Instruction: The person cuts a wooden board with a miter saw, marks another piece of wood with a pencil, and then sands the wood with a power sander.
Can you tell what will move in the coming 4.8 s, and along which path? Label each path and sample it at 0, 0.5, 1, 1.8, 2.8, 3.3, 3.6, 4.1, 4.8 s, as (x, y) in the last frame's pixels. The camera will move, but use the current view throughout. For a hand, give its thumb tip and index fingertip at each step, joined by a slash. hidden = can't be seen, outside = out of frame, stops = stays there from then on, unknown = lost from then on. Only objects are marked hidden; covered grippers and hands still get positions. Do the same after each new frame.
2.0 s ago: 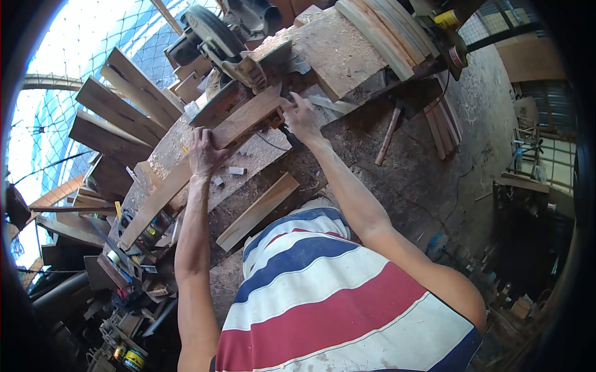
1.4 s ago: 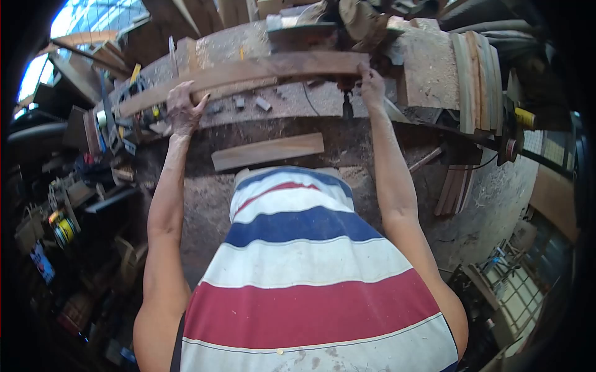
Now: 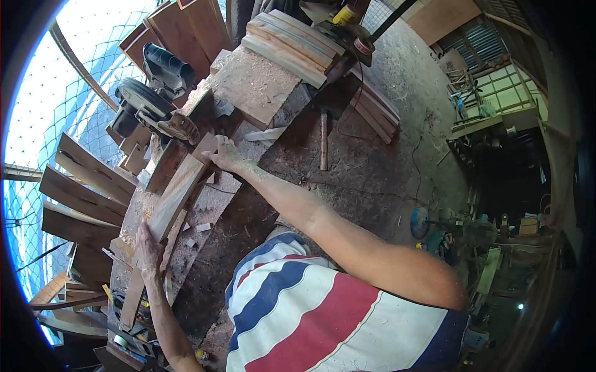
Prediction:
long reddish-brown board: (155, 249) (185, 301) (219, 282) (217, 283) (219, 279) (211, 288) (207, 294) (209, 300) (211, 299)
short pale wooden board: (180, 189) (219, 240) (233, 259) (242, 240) (244, 237) (241, 245) (235, 252) (238, 248) (240, 246)
yellow pencil: (157, 221) (157, 221) (157, 221) (157, 221) (157, 221) (157, 221) (157, 221) (159, 221) (158, 242)
left hand: (163, 239)/(145, 220) (210, 271)/(198, 257) (221, 284)/(212, 273) (236, 267)/(225, 251) (239, 266)/(227, 248) (230, 272)/(221, 263) (227, 270)/(222, 266) (226, 264)/(223, 263) (227, 262)/(223, 259)
right hand: (204, 155)/(218, 136) (254, 169)/(255, 164) (262, 204)/(265, 198) (259, 216)/(263, 196) (260, 215)/(266, 198) (260, 217)/(263, 201) (223, 217)/(224, 205) (158, 225)/(164, 220) (186, 286)/(189, 279)

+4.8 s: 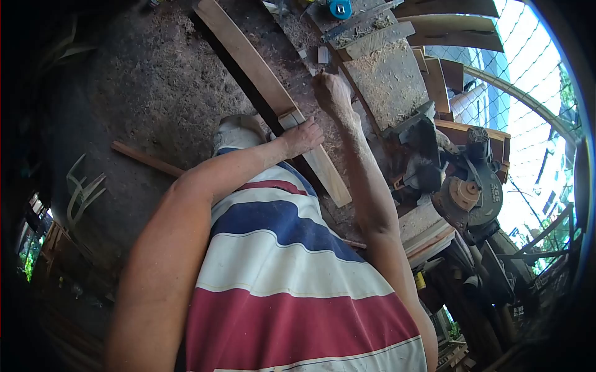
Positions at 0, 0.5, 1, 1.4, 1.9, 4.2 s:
long reddish-brown board: (272, 93) (281, 101) (292, 104) (284, 112) (269, 95) hidden
short pale wooden board: (319, 161) (319, 158) (327, 165) (388, 83) (380, 79) (380, 79)
yellow pencil: (377, 82) (365, 70) (394, 98) stops
left hand: (313, 143)/(315, 138) (311, 143)/(319, 138) (303, 147)/(314, 141) (362, 102)/(351, 77) (264, 102)/(283, 76) unknown
right hand: (314, 82)/(318, 89) (353, 74)/(353, 83) (416, 120)/(412, 124) (345, 204)/(360, 199) (330, 186)/(342, 176) unknown

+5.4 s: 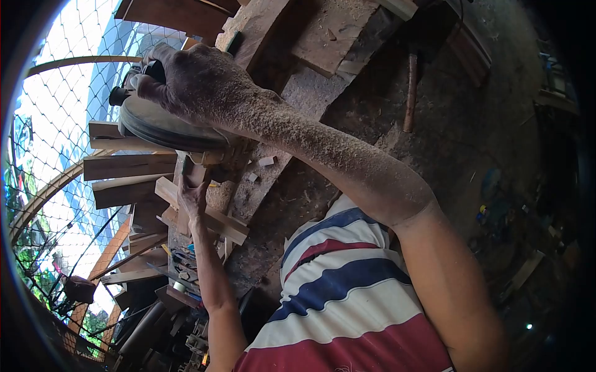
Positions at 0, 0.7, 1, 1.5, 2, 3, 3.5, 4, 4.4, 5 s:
long reddish-brown board: (197, 171) (198, 173) (197, 174) (197, 168) (199, 159) stops
left hand: (208, 179)/(186, 170) (207, 179)/(185, 170) (207, 179)/(185, 170) (210, 163)/(180, 156) (216, 153)/(190, 157) (215, 157)/(189, 154) (214, 155)/(190, 155) (216, 156)/(182, 145) stops
right hand: (137, 93)/(168, 70) (145, 91)/(174, 68) (147, 90)/(174, 66) (145, 85)/(181, 67) (127, 69)/(155, 78) (154, 81)/(173, 72) (158, 84)/(173, 72) (166, 72)/(191, 85) (169, 79)/(185, 75) (154, 77)/(170, 75)

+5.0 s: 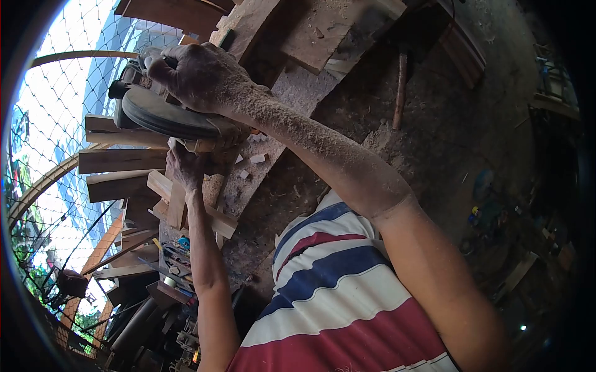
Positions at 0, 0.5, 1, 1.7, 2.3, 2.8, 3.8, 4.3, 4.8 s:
long reddish-brown board: (187, 154) (188, 156) (178, 198) (178, 199) (178, 199) (177, 200) (191, 167) (193, 165) (190, 174)
miter saw: (168, 113) (177, 113) (180, 113) (181, 114) (184, 115) (186, 115) (128, 104) (143, 138) (143, 138)
short reddish-brown wood piece: hidden hidden hidden hidden hidden hidden (232, 27) (259, 45) (332, 19)
right hand: (150, 68)/(165, 68) (171, 69)/(188, 71) (179, 74)/(191, 67) (180, 76)/(192, 67) (193, 78)/(199, 69) (201, 80)/(205, 67) (91, 65)/(110, 31) (278, 38)/(266, 22) (377, 52)/(384, 22)

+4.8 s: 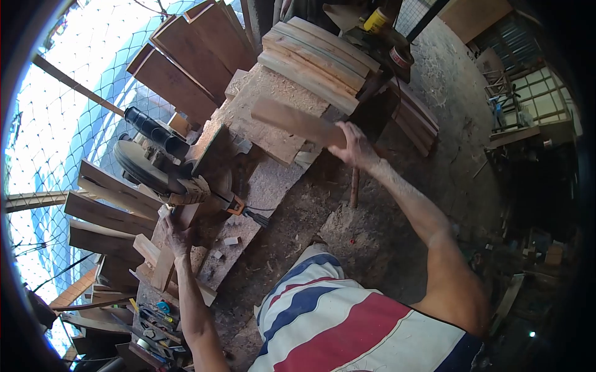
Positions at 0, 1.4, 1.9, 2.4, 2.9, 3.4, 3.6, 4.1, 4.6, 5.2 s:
long reddish-brown board: (174, 244) (191, 226) (270, 277) (272, 273) (272, 273) (255, 287) (260, 283) (261, 284) (263, 284) (263, 290)
short pale wooden board: (172, 270) (172, 270) (172, 270) (168, 268) (233, 298) (263, 288) stops
yellow pencil: hidden hidden (172, 263) (172, 249) (291, 261) stops
left hand: (192, 223)/(170, 209) (187, 267)/(172, 261) (256, 308)/(240, 300) (194, 277)/(180, 286) (239, 332)/(221, 322) (265, 305)/(248, 289) (275, 288)/(261, 275) (279, 284)/(264, 273) (276, 284)/(264, 273) (258, 304)/(243, 294)
right hand: (332, 147)/(338, 123) (334, 251)/(334, 243) (235, 271)/(233, 265) (185, 249)/(184, 242) (296, 261)/(296, 264) (287, 260)/(290, 255) (287, 264)/(290, 256) (289, 264)/(289, 260) (287, 264)/(286, 258) (288, 262)/(288, 253)

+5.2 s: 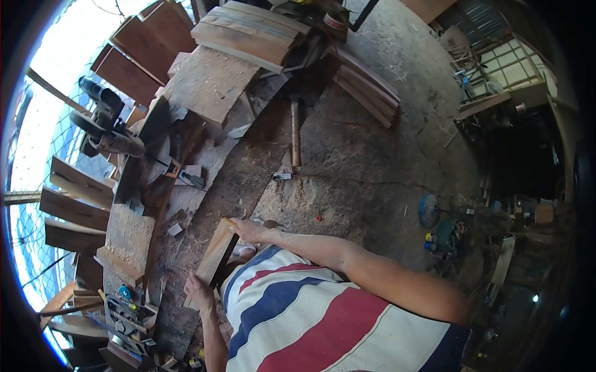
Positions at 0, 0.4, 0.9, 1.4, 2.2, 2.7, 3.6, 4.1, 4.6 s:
long reddish-brown board: (217, 267) (216, 263) (216, 270) (207, 280) (207, 284) (191, 293) (156, 278) (153, 220) (137, 185)
short pale wooden board: (210, 260) (212, 258) (222, 246) (219, 246) (226, 237) (238, 269) (192, 291) (188, 302) (188, 302)
yellow pencil: (229, 222) (228, 221) (224, 234) (179, 320) (177, 305) (126, 228) (130, 233) stops
left hand: (211, 279)/(193, 268) (209, 284)/(194, 274) (201, 281)/(197, 277) (197, 281)/(191, 275) (197, 279)/(192, 273) (211, 317)/(199, 313) (187, 321)/(167, 321) (162, 267)/(142, 256) (129, 223)/(115, 214)
right hand: (230, 227)/(232, 219) (230, 226)/(231, 220) (221, 229)/(229, 233) (172, 315)/(177, 308) (185, 305)/(185, 296) (134, 233)/(140, 222) (175, 285)/(156, 267) (146, 220)/(157, 218) (131, 189)/(145, 201)

